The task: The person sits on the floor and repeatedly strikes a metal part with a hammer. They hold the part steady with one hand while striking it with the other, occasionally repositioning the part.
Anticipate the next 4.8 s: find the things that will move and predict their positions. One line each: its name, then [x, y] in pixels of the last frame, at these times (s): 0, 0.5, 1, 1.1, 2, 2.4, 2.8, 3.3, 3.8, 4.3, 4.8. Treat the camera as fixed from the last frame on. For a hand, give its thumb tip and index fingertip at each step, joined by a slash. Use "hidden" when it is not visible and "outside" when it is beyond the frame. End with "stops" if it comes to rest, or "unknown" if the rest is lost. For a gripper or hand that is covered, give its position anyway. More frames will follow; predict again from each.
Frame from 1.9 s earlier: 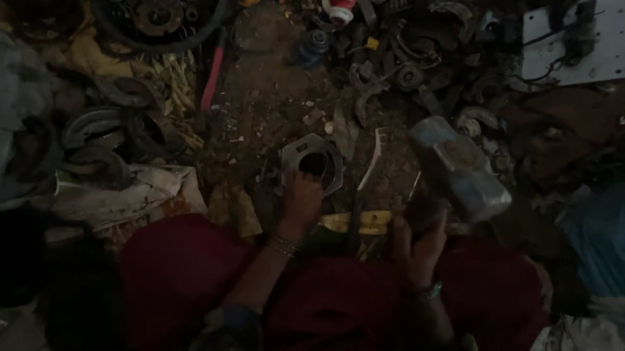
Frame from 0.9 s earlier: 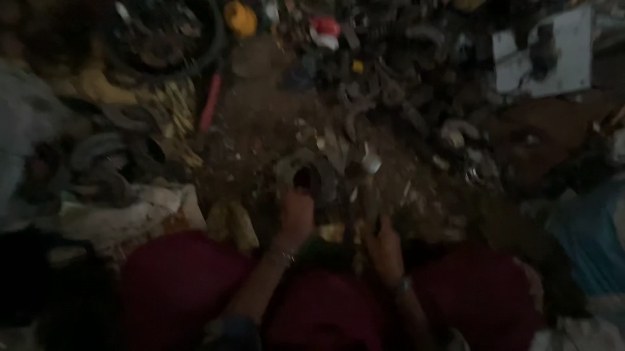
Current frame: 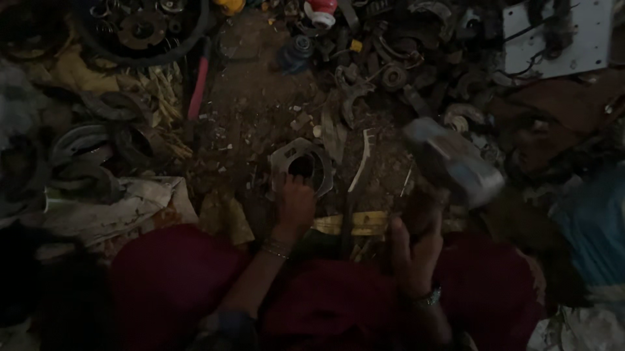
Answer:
hammer with wooden handle: [439, 183] [385, 182] [358, 194] [369, 189] [445, 194] [367, 192] [394, 200] [410, 182] [358, 193] [369, 186] [426, 181]
left hand: [307, 200]/[304, 202] [311, 197]/[305, 200] [307, 199]/[304, 204] [307, 201]/[303, 204] [322, 199]/[310, 201] [312, 198]/[307, 200] [319, 194]/[309, 200] [301, 197]/[301, 205] [305, 196]/[304, 202] [307, 194]/[306, 196] [310, 199]/[302, 183]
right hand: [395, 225]/[409, 209] [373, 228]/[386, 215] [353, 235]/[364, 226] [365, 231]/[374, 225] [401, 237]/[415, 222] [358, 239]/[371, 228] [365, 238]/[387, 216] [388, 231]/[400, 218] [354, 228]/[365, 212] [359, 222]/[376, 206] [406, 201]/[398, 208]

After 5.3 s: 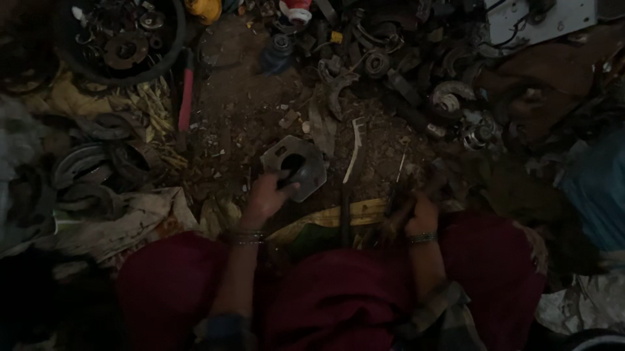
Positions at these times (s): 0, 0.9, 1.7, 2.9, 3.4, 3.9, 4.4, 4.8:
hammer with wooden handle: [427, 189] [412, 190] stops
long curved machete blade: [348, 177] [346, 177] [352, 154] [468, 149] [448, 123] [411, 112] [396, 102] [325, 171]
left hand: [299, 185]/[288, 172] [283, 186]/[271, 185] [276, 186]/[277, 180] [281, 179]/[278, 190] [278, 176]/[276, 187] [280, 177]/[276, 190] [274, 181]/[269, 192] [283, 177]/[273, 190]
right hand: [416, 192]/[412, 191] [338, 223]/[353, 213] [341, 210]/[349, 201] [371, 204]/[377, 198] [372, 196]/[375, 192] [361, 206]/[373, 193] [360, 201]/[376, 187] [332, 217]/[344, 208]

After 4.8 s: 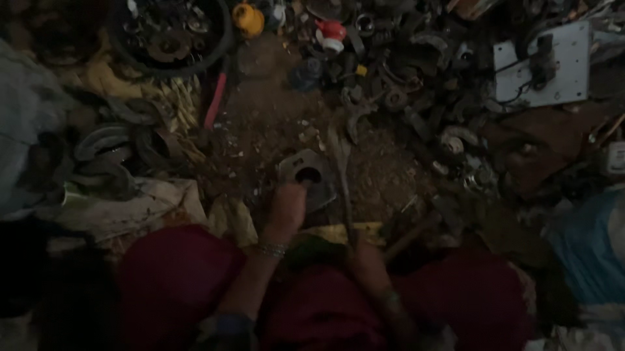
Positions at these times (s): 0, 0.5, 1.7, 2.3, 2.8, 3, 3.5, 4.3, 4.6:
long curved machete blade: [344, 190] [344, 187] [351, 184] [391, 168] [343, 191] [418, 152] [393, 157] [436, 166] [405, 151]
left hand: [300, 189]/[289, 199] [298, 190]/[294, 197] [300, 187]/[293, 196] [292, 194]/[287, 206] [300, 196]/[293, 207] [303, 199]/[299, 207] [301, 197]/[294, 207] [301, 202]/[296, 211] [302, 200]/[298, 207]
right hand: [343, 236]/[355, 229] [347, 238]/[359, 231] [350, 231]/[361, 225] [372, 227]/[383, 219] [347, 239]/[351, 225] [379, 227]/[388, 214] [372, 226]/[381, 216] [370, 231]/[372, 226] [384, 227]/[389, 214]

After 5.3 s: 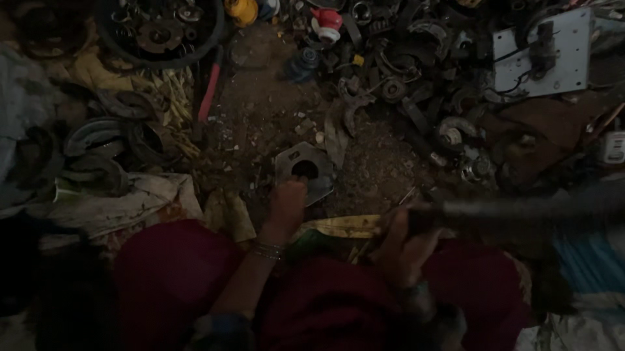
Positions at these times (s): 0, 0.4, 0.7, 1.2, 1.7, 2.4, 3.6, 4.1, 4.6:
long curved machete blade: [518, 209] [446, 132] [375, 157] [455, 192] [495, 232] [338, 181] [360, 175] [340, 186] [340, 176]
right hand: [390, 216]/[400, 201] [388, 214]/[407, 204] [357, 230]/[362, 224] [365, 233]/[372, 223] [374, 226]/[385, 216] [345, 230]/[353, 223] [360, 229]/[370, 215] [352, 233]/[359, 226] [351, 226]/[359, 213]

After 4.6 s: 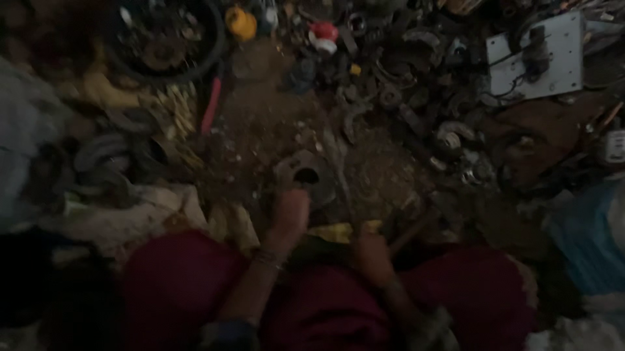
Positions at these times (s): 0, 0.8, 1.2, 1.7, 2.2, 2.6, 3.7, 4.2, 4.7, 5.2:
long curved machete blade: [342, 182] [484, 156] [388, 146] [358, 163] [361, 178] [338, 190] [345, 187] [368, 186] [352, 194] [336, 202]
small curved metal brake shoe: [311, 189] [312, 192] [310, 185] [312, 187] [313, 189] [314, 190] [310, 187] [310, 188] [298, 183] [298, 183]
left hand: [302, 202]/[295, 214] [301, 203]/[298, 207] [298, 203]/[296, 212] [300, 205]/[298, 210] [303, 198]/[299, 210] [302, 201]/[298, 211] [297, 201]/[296, 203] [294, 200]/[295, 202] [296, 210]/[291, 181] [294, 217]/[280, 192]
right hand: [354, 232]/[362, 218] [392, 222]/[402, 209] [376, 231]/[384, 217] [363, 232]/[371, 216] [362, 233]/[371, 215] [361, 233]/[370, 213] [358, 234]/[368, 218] [358, 230]/[365, 226] [349, 234]/[357, 233] [341, 312]/[333, 298]

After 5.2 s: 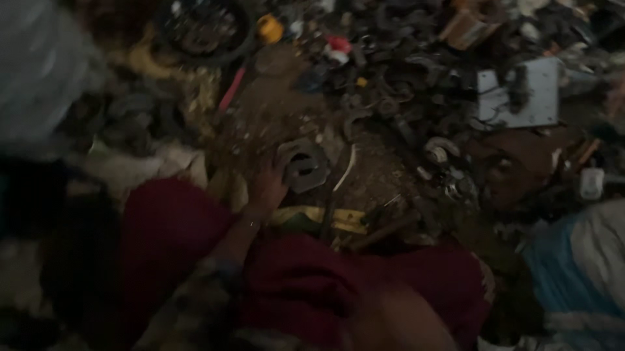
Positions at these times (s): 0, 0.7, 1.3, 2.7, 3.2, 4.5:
left hand: [292, 176]/[283, 152] [249, 155]/[246, 137] [261, 154]/[257, 139] [277, 129]/[265, 112] [275, 124]/[273, 119] [284, 141]/[274, 116]
right hand: [320, 250]/[315, 241] [348, 270]/[348, 258] [350, 245]/[352, 235] [316, 212]/[331, 218] [317, 211]/[331, 211] [324, 218]/[338, 201]

